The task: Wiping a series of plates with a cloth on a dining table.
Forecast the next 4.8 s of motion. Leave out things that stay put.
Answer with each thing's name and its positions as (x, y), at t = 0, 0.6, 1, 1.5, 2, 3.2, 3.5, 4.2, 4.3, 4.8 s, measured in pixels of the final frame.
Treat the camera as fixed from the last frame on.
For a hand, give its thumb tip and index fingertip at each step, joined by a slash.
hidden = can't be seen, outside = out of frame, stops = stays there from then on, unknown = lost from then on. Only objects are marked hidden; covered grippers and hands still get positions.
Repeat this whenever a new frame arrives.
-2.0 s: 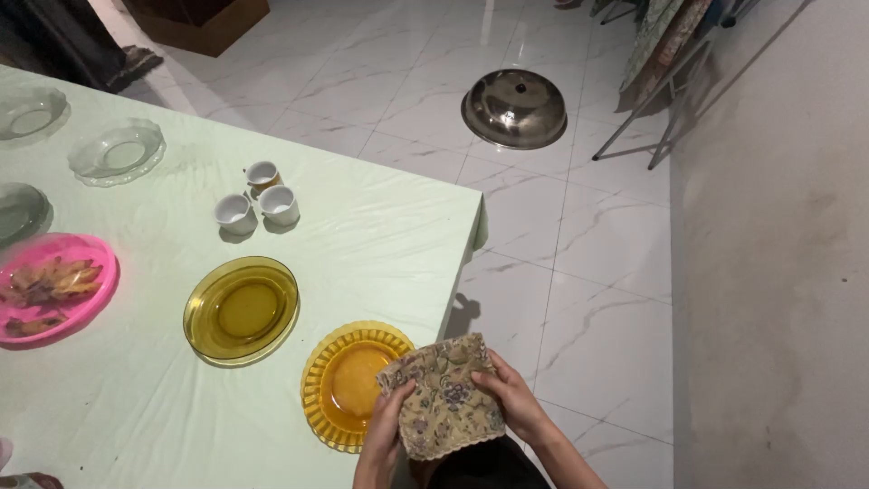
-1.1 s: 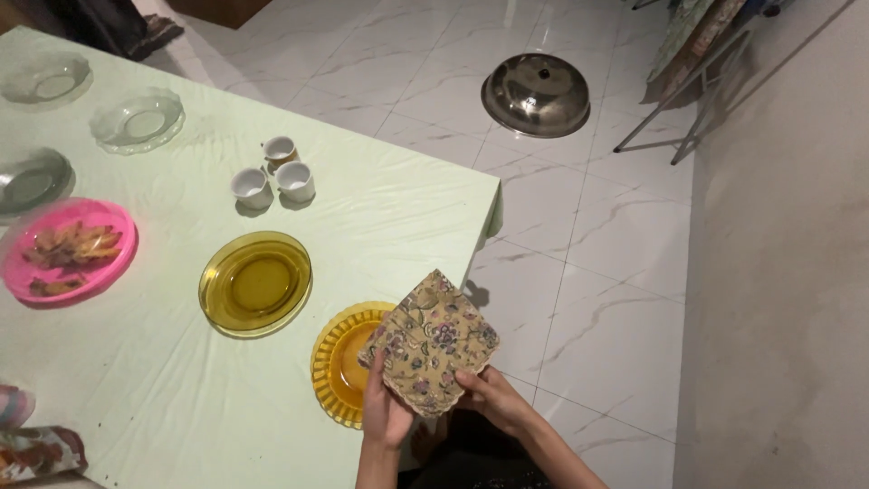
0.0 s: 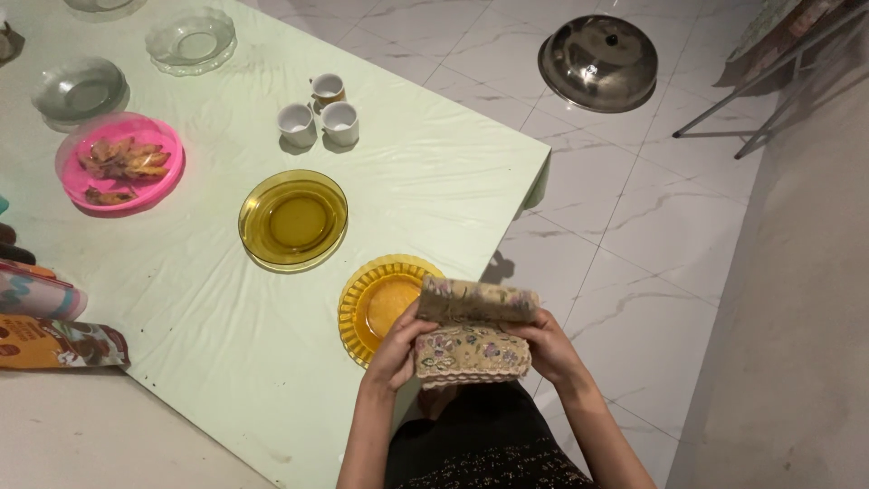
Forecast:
floral cloth: (472, 331) (456, 300) (440, 313) (444, 298) (391, 320) (361, 280) (367, 311) (433, 310) (432, 299) (381, 316)
left hand: (431, 324)/(437, 290) (426, 304)/(441, 285) (433, 304)/(430, 285) (411, 305)/(377, 292) (360, 325)/(337, 318) (356, 325)/(358, 318) (335, 322)/(333, 317) (376, 325)/(362, 316) (377, 327)/(354, 317) (359, 322)/(357, 317)
right hand: (507, 328)/(497, 311) (492, 331)/(476, 304) (479, 362)/(444, 337) (449, 303)/(447, 274) (389, 353)/(374, 330) (361, 298)/(349, 275) (363, 332)/(350, 309) (447, 330)/(430, 308) (444, 314)/(427, 293) (377, 338)/(371, 309)

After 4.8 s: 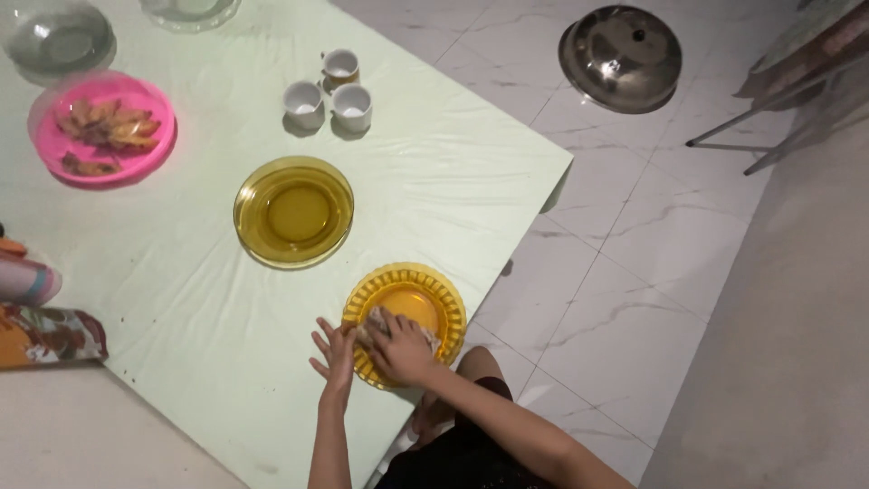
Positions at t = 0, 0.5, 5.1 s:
floral cloth: (379, 326) (399, 367) (474, 196)
left hand: (354, 329)/(351, 320) (378, 334)/(349, 317) unknown
right hand: (373, 349)/(368, 318) (405, 390)/(384, 363) (467, 213)/(474, 170)

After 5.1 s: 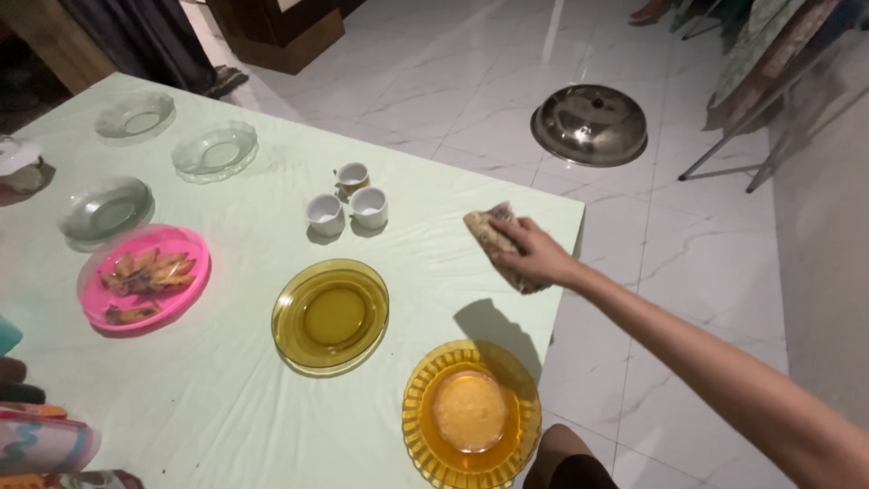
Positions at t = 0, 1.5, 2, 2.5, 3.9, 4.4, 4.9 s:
floral cloth: (500, 242) (444, 374) (450, 396) (436, 376) (454, 418) (471, 347) (476, 401)
amber fluted glass plate: (471, 414) (471, 414) (471, 414) (471, 414) (454, 370) stops
right hand: (496, 259)/(493, 218) (475, 396)/(439, 371) (483, 407)/(443, 396) (470, 387)/(430, 382) (482, 427)/(441, 411) (493, 360)/(464, 348) (492, 416)/(461, 400)

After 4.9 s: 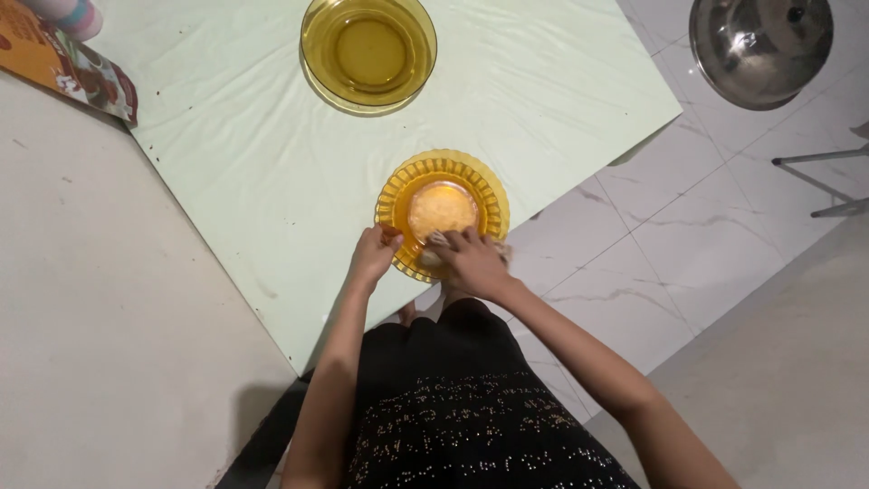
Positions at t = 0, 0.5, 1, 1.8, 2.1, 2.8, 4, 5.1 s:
floral cloth: (443, 249) (444, 203) (477, 250) (498, 245) (501, 248) (504, 246) (507, 245) (449, 237)
amber fluted glass plate: (441, 216) (438, 218) (443, 216) (448, 215) (451, 214) (459, 212) (451, 207) (451, 207)
left hand: (401, 237)/(396, 235) (399, 239)/(394, 236) (404, 243)/(384, 209) (471, 206)/(451, 225) (471, 204)/(451, 226) (477, 211)/(451, 227) (468, 235)/(466, 243) (431, 225)/(443, 214)
right hand: (448, 268)/(431, 239) (447, 228)/(437, 201) (480, 281)/(467, 249) (505, 272)/(493, 238) (508, 273)/(493, 244) (512, 274)/(494, 244) (509, 263)/(499, 230) (475, 237)/(467, 219)

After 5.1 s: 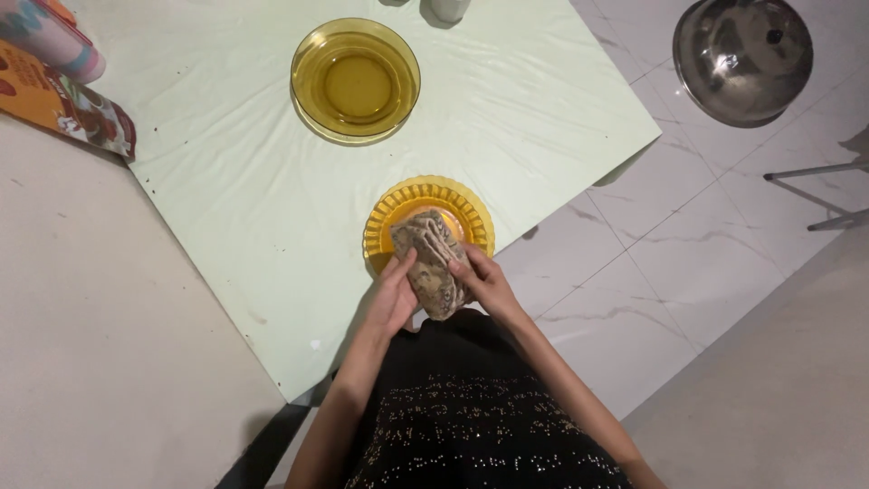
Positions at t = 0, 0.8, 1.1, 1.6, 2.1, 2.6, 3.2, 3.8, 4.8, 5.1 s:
floral cloth: (430, 262) (419, 276) (427, 267) (443, 276) (410, 255) (411, 262) (432, 287) (431, 200) (399, 267) (405, 200)
left hand: (412, 251)/(426, 239) (420, 262)/(416, 244) (396, 268)/(405, 261) (416, 281)/(414, 260) (415, 276)/(431, 267) (403, 265)/(417, 251) (420, 254)/(421, 251) (374, 244)/(381, 239) (370, 233)/(380, 242) (374, 233)/(386, 250)
right hand: (455, 261)/(449, 244) (433, 297)/(436, 251) (465, 268)/(464, 239) (480, 248)/(476, 240) (426, 278)/(423, 244) (403, 301)/(414, 245) (431, 281)/(425, 268) (430, 222)/(419, 183) (393, 296)/(374, 263) (392, 228)/(386, 188)

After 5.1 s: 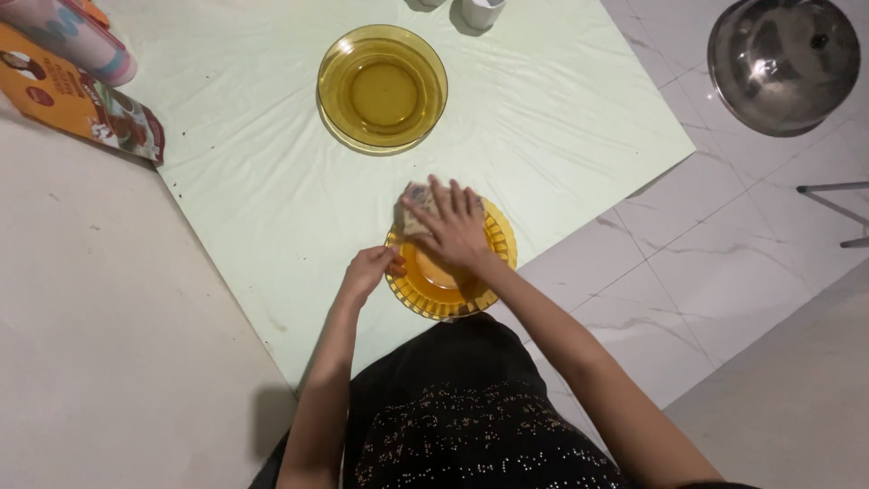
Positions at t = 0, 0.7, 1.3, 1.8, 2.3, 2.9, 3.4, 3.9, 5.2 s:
floral cloth: (424, 211) (450, 283) (439, 289) (495, 228) (424, 277) (458, 237) (463, 308) (504, 295) (593, 199)
amber fluted glass plate: (449, 255) (455, 257) (456, 255) (455, 259) (455, 252) (453, 255) (453, 256) (454, 257) (539, 238)
left hand: (390, 242)/(401, 259) (403, 243)/(404, 261) (402, 242)/(402, 260) (400, 246)/(403, 261) (399, 245)/(403, 256) (397, 245)/(401, 259) (400, 246)/(402, 258) (413, 286)/(414, 265) (533, 249)/(526, 242)
right hand: (409, 238)/(405, 199) (436, 300)/(444, 265) (437, 311)/(427, 279) (495, 249)/(488, 218) (424, 293)/(422, 263) (449, 243)/(461, 226) (452, 308)/(454, 287) (499, 305)/(500, 281) (588, 224)/(587, 180)

